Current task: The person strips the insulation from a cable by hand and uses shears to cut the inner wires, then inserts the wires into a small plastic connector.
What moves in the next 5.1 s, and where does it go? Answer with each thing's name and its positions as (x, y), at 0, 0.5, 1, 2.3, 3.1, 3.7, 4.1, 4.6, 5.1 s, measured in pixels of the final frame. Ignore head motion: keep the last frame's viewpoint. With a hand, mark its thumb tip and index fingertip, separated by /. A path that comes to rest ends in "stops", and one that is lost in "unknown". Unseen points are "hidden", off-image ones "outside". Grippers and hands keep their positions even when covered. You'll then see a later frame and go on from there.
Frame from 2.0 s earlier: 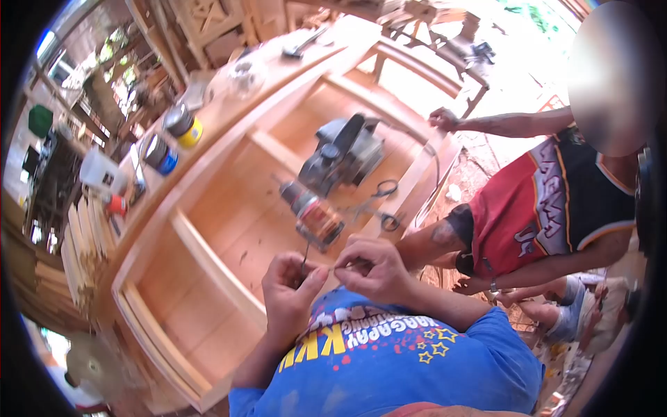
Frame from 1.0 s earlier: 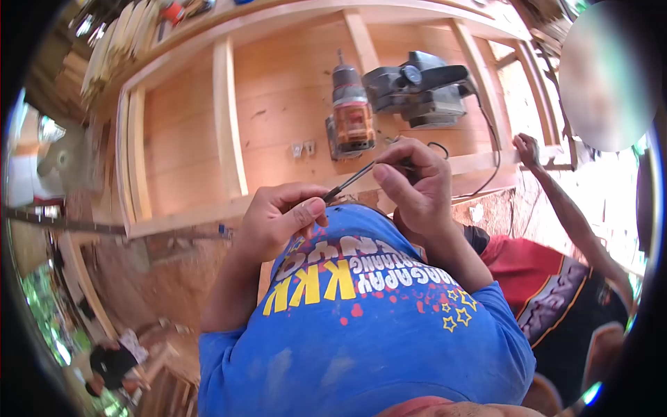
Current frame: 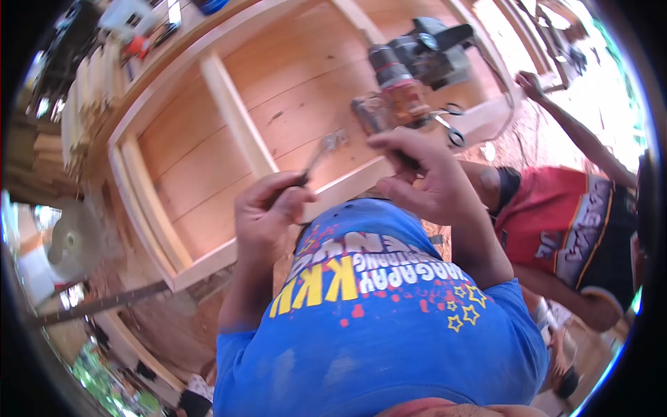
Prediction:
black electrical cable: (302, 180) (310, 139) (215, 190) (321, 128) (284, 143) (296, 140) (308, 138) (308, 145) (310, 145)
left hand: (295, 191)/(301, 172) (317, 157)/(310, 136) (221, 204)/(208, 183) (326, 138)/(323, 129) (286, 157)/(286, 142) (304, 152)/(296, 138) (314, 149)/(309, 137) (313, 159)/(306, 139) (316, 158)/(306, 141)
right hand: (389, 179)/(379, 156) (479, 101)/(473, 93) (462, 96)/(458, 90) (459, 112)/(453, 99) (441, 114)/(436, 105) (443, 108)/(440, 101) stops

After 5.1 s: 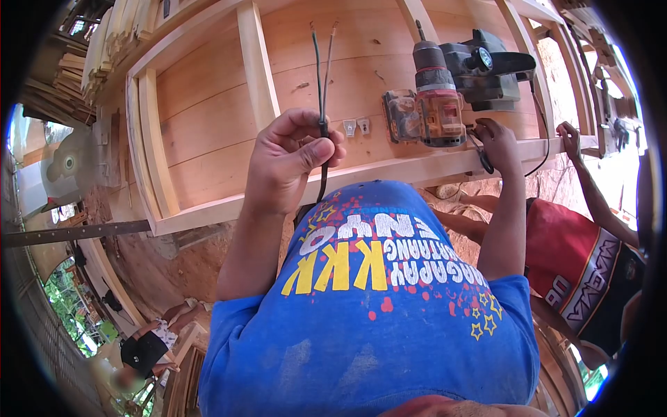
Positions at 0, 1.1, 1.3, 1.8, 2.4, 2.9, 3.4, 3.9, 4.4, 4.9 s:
black electrical cable: (323, 127) (361, 159) (366, 157) (367, 176) (361, 173) (373, 171) (390, 166) (326, 174) (308, 146) (281, 146)
left hand: (326, 144)/(321, 121) (360, 174)/(363, 154) (355, 163)/(365, 151) (370, 193)/(371, 151) (368, 189)/(362, 144) (371, 184)/(376, 155) (344, 199)/(360, 190) (238, 236)/(239, 214) (293, 158)/(322, 147) (274, 156)/(289, 146)
right hand: (482, 127)/(481, 122) (397, 154)/(374, 133) (396, 152)/(376, 136) (395, 143)/(395, 138) (427, 114)/(455, 67) (408, 134)/(396, 124) (469, 111)/(455, 111) (504, 87)/(479, 81) (360, 94)/(350, 88) (351, 128)/(348, 117)

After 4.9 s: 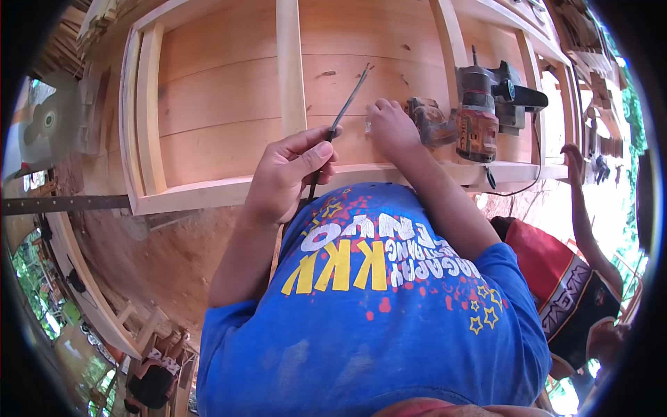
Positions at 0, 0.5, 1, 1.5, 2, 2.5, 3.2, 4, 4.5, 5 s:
black electrical cable: (330, 133) (339, 134) (351, 147) (380, 170) (388, 178) (393, 177) (392, 166) (396, 165) (403, 163) (402, 162)
small white plastic connector: (368, 125) (367, 128) (362, 130) (390, 157) (400, 166) (401, 163) (403, 149) stops
left hand: (324, 143)/(336, 134) (335, 141)/(343, 135) (346, 155)/(346, 147) (381, 183)/(373, 155) (387, 188)/(381, 165) (384, 191)/(382, 170) (385, 176)/(383, 160) (394, 172)/(387, 162) stops
right hand: (375, 126)/(373, 115) (374, 127)/(371, 116) (374, 126)/(368, 124) (402, 165)/(388, 143) (409, 186)/(402, 156) (403, 182)/(405, 149) (404, 169)/(407, 136) (413, 167)/(413, 132) (420, 163)/(417, 133) (418, 158)/(415, 134)

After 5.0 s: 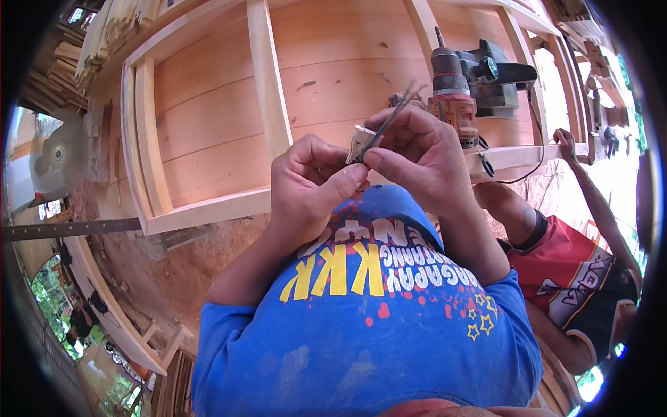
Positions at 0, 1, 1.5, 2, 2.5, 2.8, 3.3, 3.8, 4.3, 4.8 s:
black electrical cable: (359, 158) (359, 157) (360, 150) (363, 141) (354, 134) (345, 124) (340, 123) (344, 126) (348, 138) (351, 146)
black-handled metal shears: (485, 160) (485, 160) (485, 160) (485, 160) (485, 160) (485, 160) (485, 160) (483, 153) (561, 153) (430, 68)
small white plastic connector: (362, 143) (360, 140) (360, 138) (359, 130) (351, 124) (341, 115) (339, 113) (343, 115) (353, 124) (351, 134)
left hand: (357, 169)/(346, 161) (356, 167)/(345, 159) (357, 160)/(345, 143) (358, 148)/(355, 132) (352, 140)/(349, 130) (344, 133)/(340, 120) (338, 130)/(336, 120) (344, 134)/(341, 121) (350, 146)/(345, 119) (350, 156)/(346, 123)
right hand: (372, 152)/(369, 128) (386, 138)/(370, 128) (382, 133)/(373, 128) (381, 128)/(372, 123) (402, 138)/(392, 130) (536, 125)/(532, 116) (483, 149)/(475, 128) (499, 167)/(494, 134) (539, 216)/(539, 122) (413, 109)/(427, 76)

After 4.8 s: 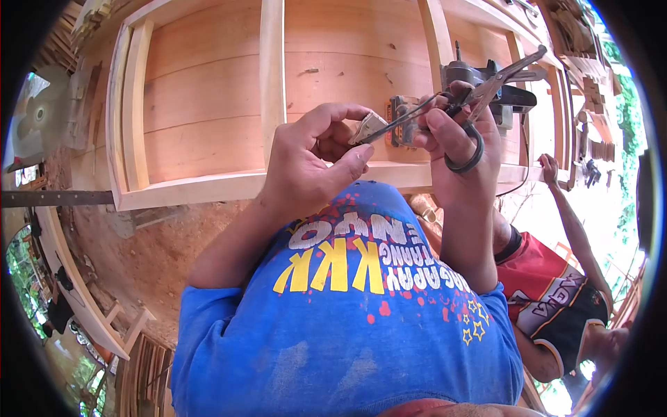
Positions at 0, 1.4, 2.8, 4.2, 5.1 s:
black-handled metal shears: (490, 87) (495, 83) (471, 62) (520, 88) (483, 102)
small white plastic connector: (369, 128) (381, 125) (390, 134) (376, 119) (381, 129)
left hand: (366, 150)/(365, 116) (383, 153)/(378, 102) (375, 156)/(390, 116) (374, 139)/(374, 100) (372, 151)/(374, 106)
right hand: (440, 115)/(451, 86) (437, 98)/(455, 71) (446, 108)/(469, 73) (431, 104)/(446, 86) (417, 129)/(435, 104)

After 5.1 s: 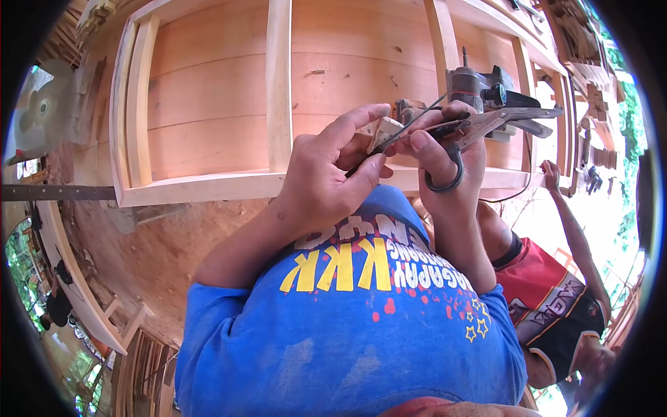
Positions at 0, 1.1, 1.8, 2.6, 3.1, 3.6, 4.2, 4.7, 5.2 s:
black electrical cable: (377, 151) (371, 166) (377, 166) (355, 112) (335, 127) (350, 107) (360, 149) (379, 154) (379, 153)
black-handled metal shears: (492, 119) (500, 136) (508, 142) (457, 73) (403, 114) (391, 132) (398, 161) (394, 157) (390, 157)
small white plastic connector: (387, 134) (384, 149) (389, 148) (357, 98) (345, 116) (359, 120) stops
left hand: (378, 156)/(381, 111) (368, 179)/(378, 120) (372, 179)/(384, 120) (355, 111)/(349, 88) (347, 112)/(333, 104) (348, 108)/(352, 106) (356, 162)/(358, 145) (374, 173)/(373, 156) (377, 171)/(369, 150)
right hand: (423, 136)/(441, 111) (421, 158)/(447, 122) (428, 164)/(454, 128) (399, 110)/(415, 92) (370, 166)/(389, 127) (374, 182)/(401, 130) (389, 218)/(417, 158) (384, 217)/(417, 147) (376, 223)/(415, 141)

